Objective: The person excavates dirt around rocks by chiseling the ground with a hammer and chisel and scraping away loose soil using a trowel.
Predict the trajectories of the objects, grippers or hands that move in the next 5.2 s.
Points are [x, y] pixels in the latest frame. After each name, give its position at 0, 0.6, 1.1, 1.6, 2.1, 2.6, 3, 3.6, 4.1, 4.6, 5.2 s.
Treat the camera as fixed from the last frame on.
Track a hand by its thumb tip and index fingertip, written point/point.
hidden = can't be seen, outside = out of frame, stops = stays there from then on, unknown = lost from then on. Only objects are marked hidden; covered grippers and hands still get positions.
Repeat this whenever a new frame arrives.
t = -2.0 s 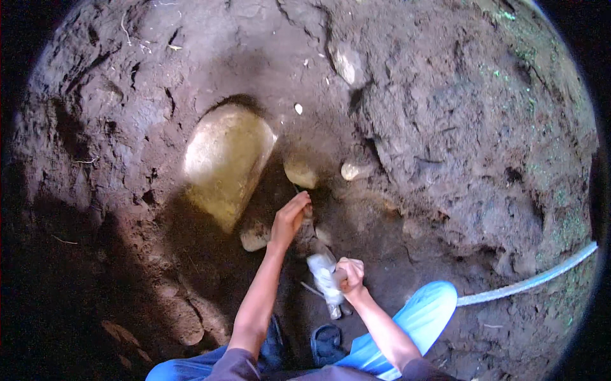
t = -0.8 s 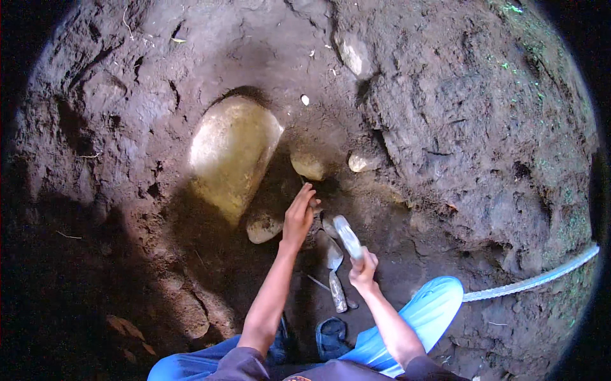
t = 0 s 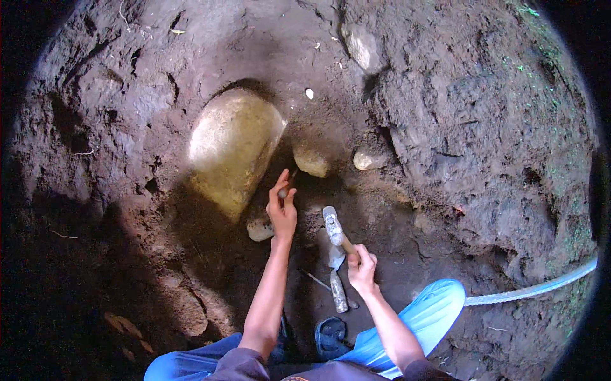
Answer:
ball-peen hammer with wooden handle: [343, 240] [334, 253] [326, 244] [336, 241] [333, 242] [335, 249] [336, 262] [334, 248] [334, 271] [362, 231] [350, 232]
thin metal chisel with handle: [287, 185] [300, 185] [297, 186] [300, 186] [305, 187] [301, 184] [303, 183] [306, 183] [308, 183] [295, 202] [305, 186]
left hand: [290, 188]/[286, 181] [303, 200]/[306, 186] [298, 194]/[301, 184] [303, 200]/[305, 188] [303, 202]/[308, 189] [303, 200]/[307, 187] [304, 198]/[307, 186] [306, 198]/[307, 184] [308, 195]/[309, 182] [296, 205]/[293, 198] [306, 201]/[308, 191]
right hand: [345, 252]/[349, 251] [333, 261]/[344, 253] [333, 262]/[341, 256] [337, 255]/[344, 251] [334, 257]/[343, 252] [336, 261]/[345, 253] [333, 257]/[341, 252] [328, 253]/[339, 252] [331, 258]/[340, 258] [361, 248]/[363, 247] [349, 250]/[355, 247]

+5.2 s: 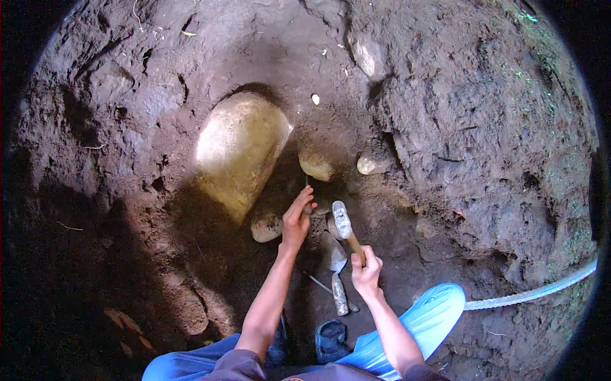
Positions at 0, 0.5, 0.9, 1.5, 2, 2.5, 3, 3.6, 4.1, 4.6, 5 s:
ball-peen hammer with wooden handle: [350, 236] [345, 238] [339, 244] [324, 242] [334, 239] [335, 236] [371, 240] [381, 230] [378, 241] stops
thin metal chisel with handle: [307, 190] [307, 191] [308, 190] [305, 188] [308, 188] [313, 186] [295, 187] [303, 204] [293, 207] [275, 218] [259, 227]
pointed metal trowel: [336, 275] [336, 275] [336, 275] [336, 275] [336, 275] [336, 275] [336, 275] [336, 275] [335, 274] [352, 229] [333, 218]
left hand: [308, 205]/[311, 195] [310, 208]/[315, 197] [307, 208]/[312, 196] [307, 206]/[311, 194] [307, 207]/[314, 195] [312, 205]/[316, 194] [300, 189]/[297, 182] [305, 212]/[302, 205] [296, 227]/[299, 220] [267, 236]/[277, 225] [251, 233]/[261, 221]
right hand: [349, 253]/[355, 251] [345, 254]/[351, 251] [341, 258]/[349, 255] [332, 262]/[343, 257] [335, 259]/[344, 257] [335, 258]/[346, 255] [360, 252]/[362, 252] [379, 249]/[392, 239] [329, 288]/[341, 290] [343, 252]/[356, 239] [331, 240]/[335, 221]

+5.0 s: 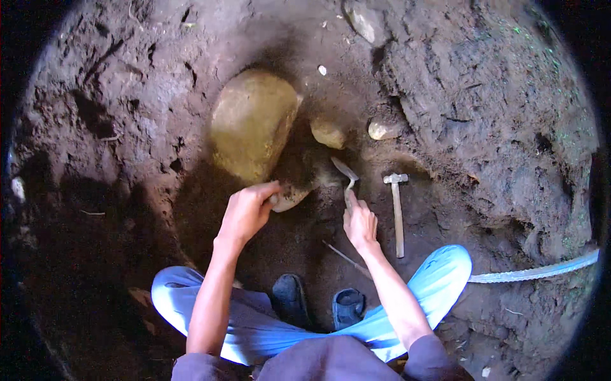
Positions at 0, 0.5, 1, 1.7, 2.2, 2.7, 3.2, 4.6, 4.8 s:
pointed metal trowel: [350, 185] [348, 185] [349, 175] [348, 176] [338, 182] [339, 190] [331, 207] [332, 178] [332, 176]
left hand: [270, 201]/[278, 189] [282, 200]/[291, 186] [279, 202]/[289, 186] [279, 203]/[291, 188] [278, 205]/[290, 189] [276, 204]/[287, 189] [275, 204]/[284, 187] stops
right hand: [351, 208]/[354, 189] [360, 211]/[360, 190] [356, 202]/[357, 182] [354, 196]/[360, 186] [346, 202]/[351, 193] [348, 207]/[353, 195] [342, 222]/[347, 212] [339, 196]/[346, 185] [344, 188]/[350, 180]

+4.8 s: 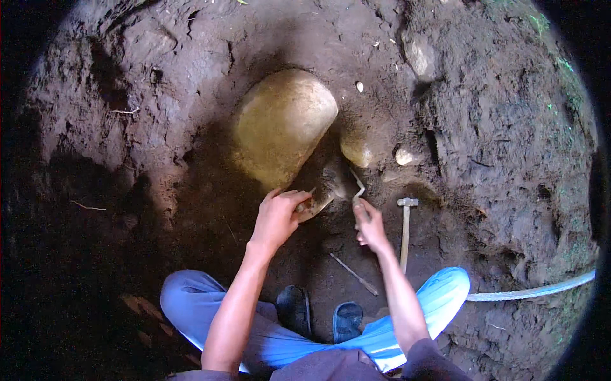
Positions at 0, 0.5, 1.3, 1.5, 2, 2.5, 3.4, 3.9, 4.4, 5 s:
thin metal chisel with handle: [305, 201] [309, 201] [311, 202] [311, 205] [313, 201] [310, 200] [312, 195] [309, 198] [291, 197] [286, 199]
pointed metal trowel: [359, 193] [369, 187] [377, 199] [361, 201] [352, 201] [357, 193] [357, 194] [357, 182] [361, 230] [343, 229]
left hand: [306, 209]/[311, 195] [303, 209]/[311, 195] [305, 209]/[313, 196] [307, 212]/[314, 199] [306, 212]/[313, 199] [302, 211]/[311, 195] [302, 208]/[314, 192] [296, 212]/[311, 194] [292, 202]/[294, 186] [290, 202]/[293, 186]
right hand: [362, 204]/[364, 197] [370, 195]/[367, 192] [375, 224]/[377, 210] [364, 222]/[369, 206] [350, 222]/[357, 206] [356, 212]/[360, 199] [356, 208]/[355, 200] [359, 201]/[360, 189] [364, 247]/[365, 232] [345, 243]/[347, 231]

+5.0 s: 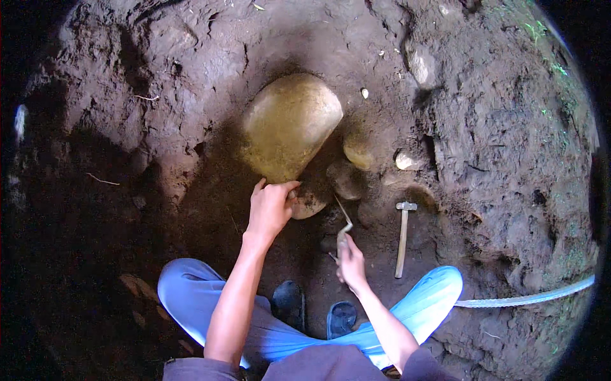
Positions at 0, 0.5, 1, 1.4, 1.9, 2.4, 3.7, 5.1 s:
thin metal chisel with handle: [293, 193] [299, 193] [301, 193] [300, 193] [302, 193] [307, 194] [307, 194] [369, 191]
pointed metal trowel: [346, 229] [352, 216] [353, 207] [347, 208] [371, 209] [376, 208] [378, 200] [352, 265]
left hand: [297, 196]/[300, 182] [300, 196]/[304, 182] [302, 195]/[307, 181] [303, 196]/[307, 182] [298, 198]/[307, 183] [305, 200]/[313, 184] [310, 200]/[315, 184] [367, 193]/[371, 183]
right hand: [346, 242]/[349, 232] [356, 233]/[359, 221] [352, 225]/[355, 215] [352, 223]/[353, 216] [371, 222]/[371, 216] [379, 219]/[374, 216] [375, 214]/[374, 210] [392, 251]/[402, 244]

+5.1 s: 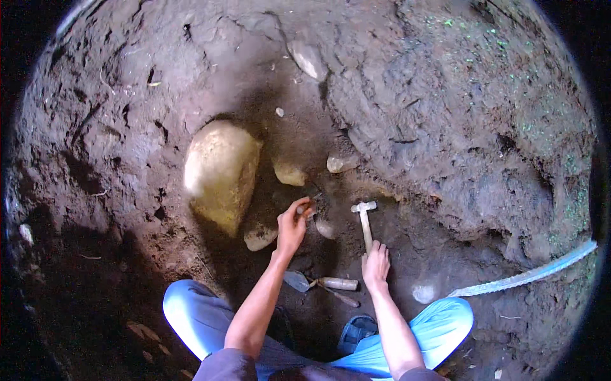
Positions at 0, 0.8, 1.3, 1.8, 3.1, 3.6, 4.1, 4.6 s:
ball-peen hammer with wooden handle: [367, 231] [344, 245] [341, 243] [342, 244] [341, 246] [385, 237] [389, 242] [359, 241]
thin metal chisel with handle: [307, 207] [321, 200] [321, 199] [322, 198] [325, 198] [323, 194] [331, 198] [322, 197]
left hand: [305, 210]/[306, 199] [325, 218]/[327, 206] [324, 216]/[326, 205] [324, 218]/[326, 205] [328, 213]/[330, 201] [351, 211]/[340, 214] [364, 204]/[358, 217] [343, 206]/[334, 215]
right hand: [366, 255]/[374, 245] [351, 266]/[358, 261] [348, 265]/[356, 260] [346, 266]/[356, 256] [347, 264]/[356, 257] [376, 253]/[380, 256] [378, 255]/[383, 259] [357, 257]/[365, 260]

